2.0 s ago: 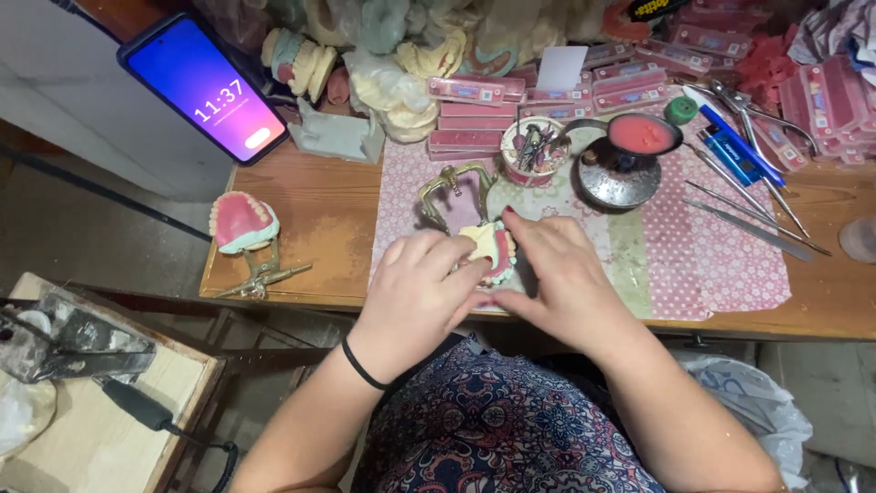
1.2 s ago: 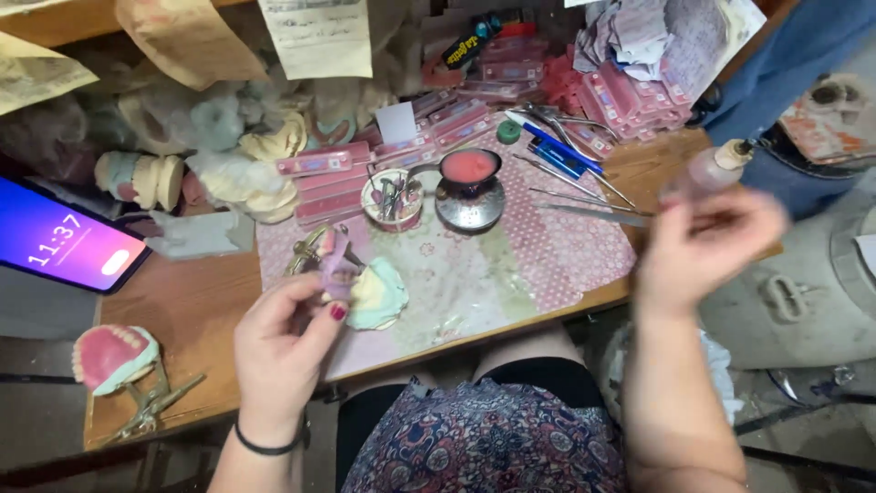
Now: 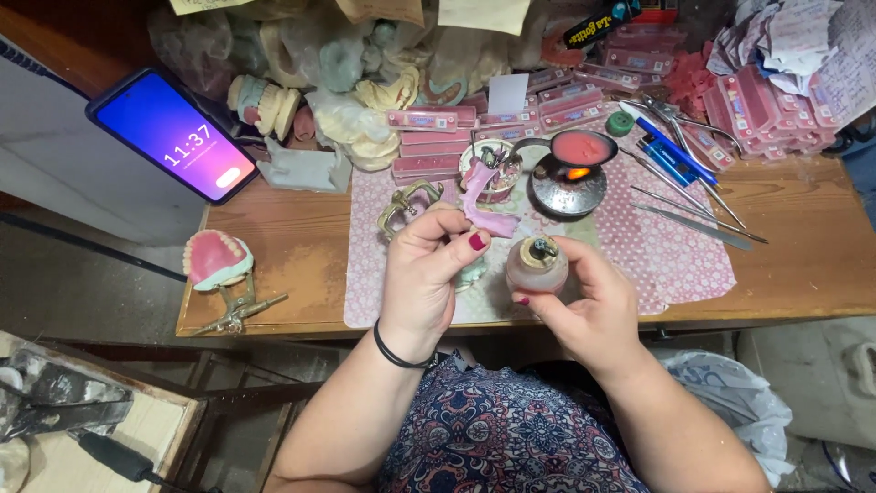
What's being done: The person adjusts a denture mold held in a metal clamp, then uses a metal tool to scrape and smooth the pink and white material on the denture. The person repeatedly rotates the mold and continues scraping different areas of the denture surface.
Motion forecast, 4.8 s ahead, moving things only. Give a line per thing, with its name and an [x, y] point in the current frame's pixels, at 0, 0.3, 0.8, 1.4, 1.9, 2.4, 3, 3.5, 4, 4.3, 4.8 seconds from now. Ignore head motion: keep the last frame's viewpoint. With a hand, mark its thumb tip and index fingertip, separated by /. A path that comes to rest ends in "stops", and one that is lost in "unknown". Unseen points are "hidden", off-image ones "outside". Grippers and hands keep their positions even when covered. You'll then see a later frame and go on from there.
pink lower denture: [476, 205] [474, 204] [475, 204] [476, 205] [349, 263] [459, 243] [466, 248] stops
lower plaster cast on brass clamp frame: [427, 219] [427, 219] [427, 219] [427, 219] [427, 219] [427, 219] [431, 238] stops
plastic alcohol torch bottle: [537, 266] [537, 269] [532, 276] [544, 267] [724, 191] [768, 225] stops
left hand: [492, 235]/[476, 230] [491, 234]/[475, 229] [491, 235]/[475, 228] [491, 237]/[475, 231] [374, 292]/[368, 275] [450, 281]/[454, 270] [463, 283]/[462, 271] [457, 282]/[458, 273] [457, 279]/[452, 279] [458, 279]/[450, 280] [455, 283]/[456, 263]
right hand: [518, 290]/[538, 248] [519, 294]/[539, 252] [515, 300]/[530, 262] [531, 288]/[545, 254] [691, 204]/[730, 185] unknown

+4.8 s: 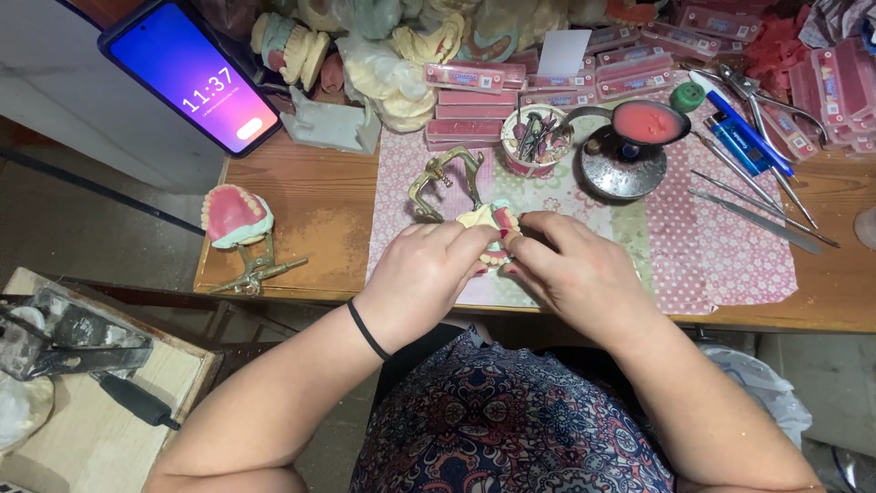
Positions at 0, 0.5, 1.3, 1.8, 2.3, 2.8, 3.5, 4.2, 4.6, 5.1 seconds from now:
pink lower denture: [504, 233] [505, 227] [505, 226] [501, 256] hidden hidden [496, 250] [495, 248] [474, 279] [330, 341]
lower plaster cast on brass clamp frame: [471, 211] [472, 212] [471, 212] [470, 213] [468, 215] [470, 214] [469, 216] [465, 216] [435, 243] [296, 301]
left hand: [488, 263]/[491, 241] [483, 258]/[486, 255] [476, 261]/[487, 252] [484, 259]/[488, 256] [479, 260]/[486, 258] [483, 263]/[490, 260] [454, 266]/[445, 228] [410, 272]/[409, 260] [398, 271]/[363, 204] [222, 276]/[281, 241]
right hand: [510, 259]/[512, 248] [513, 260]/[509, 247] [512, 258]/[513, 252] [510, 255]/[511, 250] [517, 256]/[517, 253] [508, 260]/[516, 250] [506, 278]/[502, 219] [483, 273]/[505, 185] [455, 302]/[474, 225] [412, 286]/[460, 190]

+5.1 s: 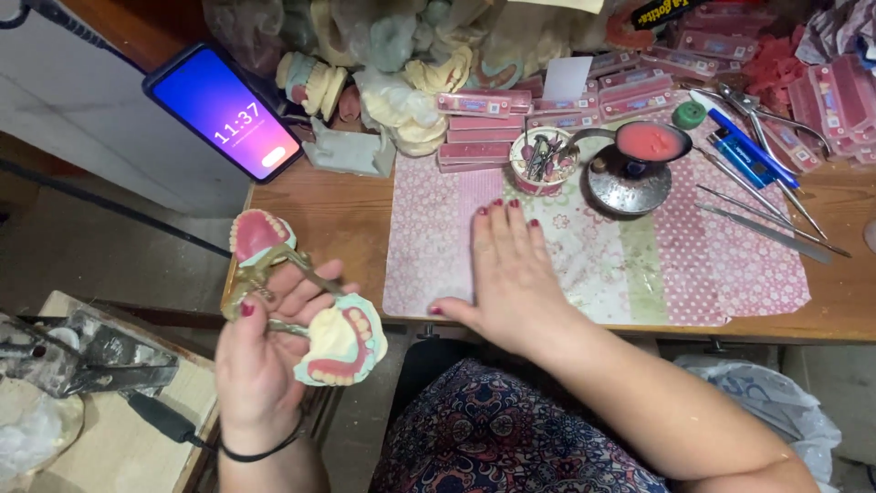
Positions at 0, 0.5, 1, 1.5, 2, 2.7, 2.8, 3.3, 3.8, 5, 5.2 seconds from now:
pink lower denture: [352, 360] [405, 297] [533, 276] [539, 274] [533, 268] [535, 270] [535, 270] [534, 268] [532, 264] [558, 236] [579, 197]
lower plaster cast on brass clamp frame: [320, 323] [371, 263] [505, 242] [512, 236] [509, 235] [513, 235] [513, 235] [511, 236] [501, 237] [528, 192] [550, 150]
double-ended metal wax tool: [743, 188] [743, 188] [743, 188] [743, 188] [743, 188] [815, 242] [799, 233] [771, 182] [866, 228] [718, 179] [724, 174]
left hand: [253, 301]/[306, 266] [325, 238]/[353, 209] [490, 218]/[496, 191] [494, 224]/[482, 192] [488, 209]/[470, 182] [484, 208]/[469, 187] [484, 207]/[470, 187] [479, 211]/[464, 182] [510, 268]/[430, 184] [552, 264]/[500, 164] [566, 225]/[524, 118]
right hand: [428, 306]/[472, 213] [470, 332]/[451, 322] [708, 236]/[716, 227] [795, 219]/[781, 208] [774, 212]/[776, 190] [789, 251]/[794, 235] [785, 244]/[789, 240] [768, 181]/[767, 176] [820, 206]/[825, 181] [735, 176]/[704, 170] [733, 169]/[702, 165]

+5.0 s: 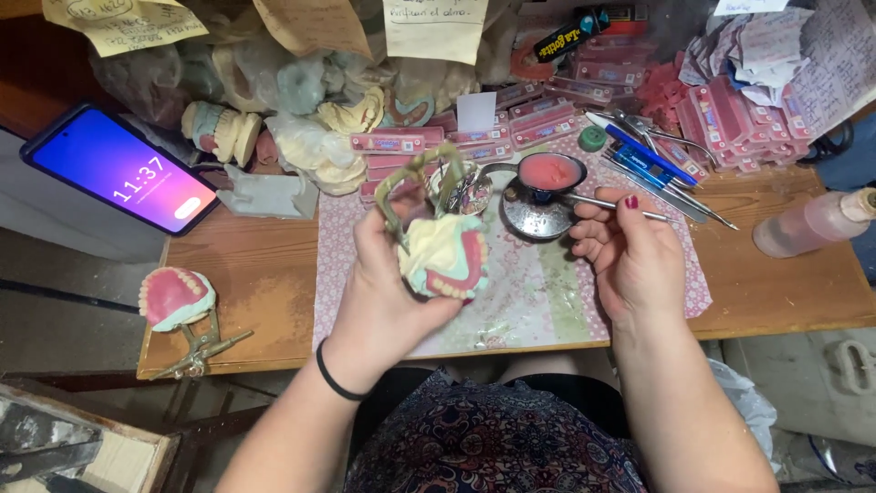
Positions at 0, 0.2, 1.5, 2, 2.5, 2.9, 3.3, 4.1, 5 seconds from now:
pink lower denture: [465, 275] [479, 237] [482, 249] [506, 294] [501, 290] [497, 277] [476, 248] stops
lower plaster cast on brass clamp frame: [433, 234] [447, 193] [455, 204] [489, 238] [486, 234] [475, 226] [449, 206] stops
double-ended metal wax tool: [609, 205] [614, 201] [645, 244] [586, 267] [584, 259] [575, 256] [621, 247] [617, 217] [641, 218]
left hand: [464, 302]/[402, 209] [473, 263]/[417, 165] [467, 272]/[429, 165] [479, 307]/[466, 195] [481, 299]/[474, 184] [474, 289]/[460, 176] [452, 257]/[430, 170] stops
right hand: [627, 200]/[602, 195] [626, 193]/[600, 190] [638, 236]/[627, 233] [543, 279]/[568, 263] [533, 276]/[571, 263] [529, 267]/[556, 243] [613, 232]/[585, 230] [613, 211]/[601, 200] [637, 210]/[627, 208]

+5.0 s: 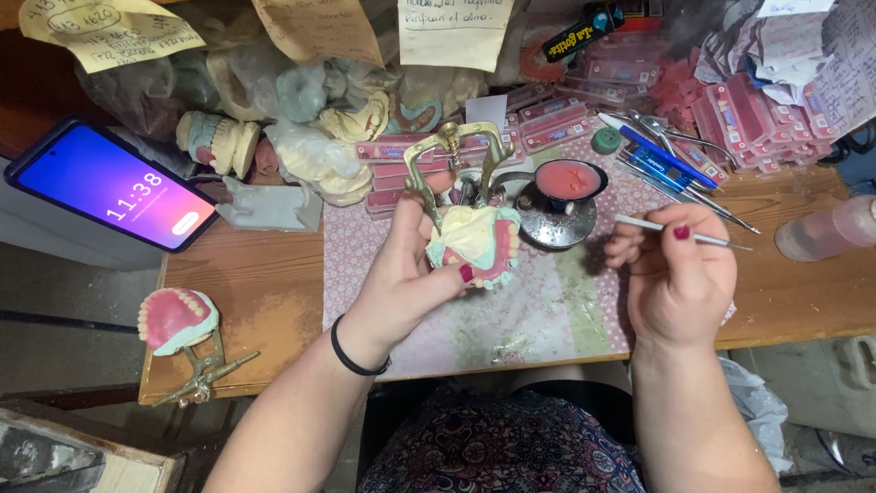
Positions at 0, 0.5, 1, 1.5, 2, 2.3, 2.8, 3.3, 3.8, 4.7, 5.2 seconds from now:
double-ended metal wax tool: [671, 231] [653, 218] [651, 227] [644, 222] [647, 222] [665, 231] [654, 225] [654, 224] [624, 269] [620, 285] [600, 327]
left hand: [475, 274]/[451, 181] [476, 275]/[454, 182] [478, 275]/[457, 183] [469, 276]/[451, 189] [470, 276]/[454, 184] [471, 274]/[456, 183] [470, 275]/[457, 185] [469, 273]/[457, 183] [473, 276]/[461, 189] stops
right hand: [667, 225]/[655, 221] [664, 210]/[650, 209] [666, 218]/[648, 218] [655, 216]/[632, 207] [658, 217]/[634, 208] [669, 226]/[651, 221] [665, 221]/[651, 215] [665, 220]/[650, 215] [637, 265]/[615, 261] [613, 290]/[605, 284] [591, 329]/[582, 324]

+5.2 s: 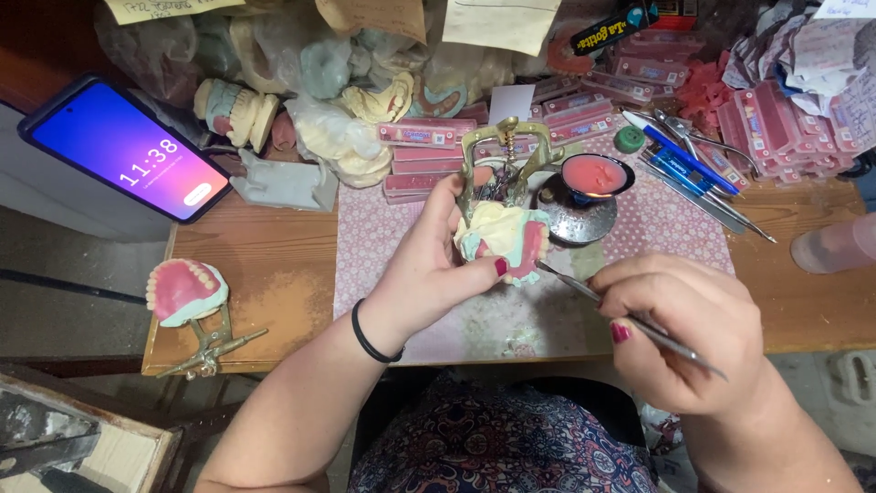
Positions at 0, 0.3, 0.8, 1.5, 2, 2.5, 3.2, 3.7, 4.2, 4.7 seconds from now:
double-ended metal wax tool: [630, 319] [626, 332] [713, 207] [688, 208] [631, 277] [632, 299] [648, 313] [622, 344] [619, 348] [701, 202]
right hand: [622, 321]/[609, 315] [620, 333]/[605, 328] [725, 206]/[705, 194] [704, 199]/[680, 196] [647, 274]/[621, 270] [635, 305]/[620, 291] [646, 314]/[620, 303] [624, 346]/[600, 329] [622, 355]/[598, 334] [728, 187]/[693, 190]

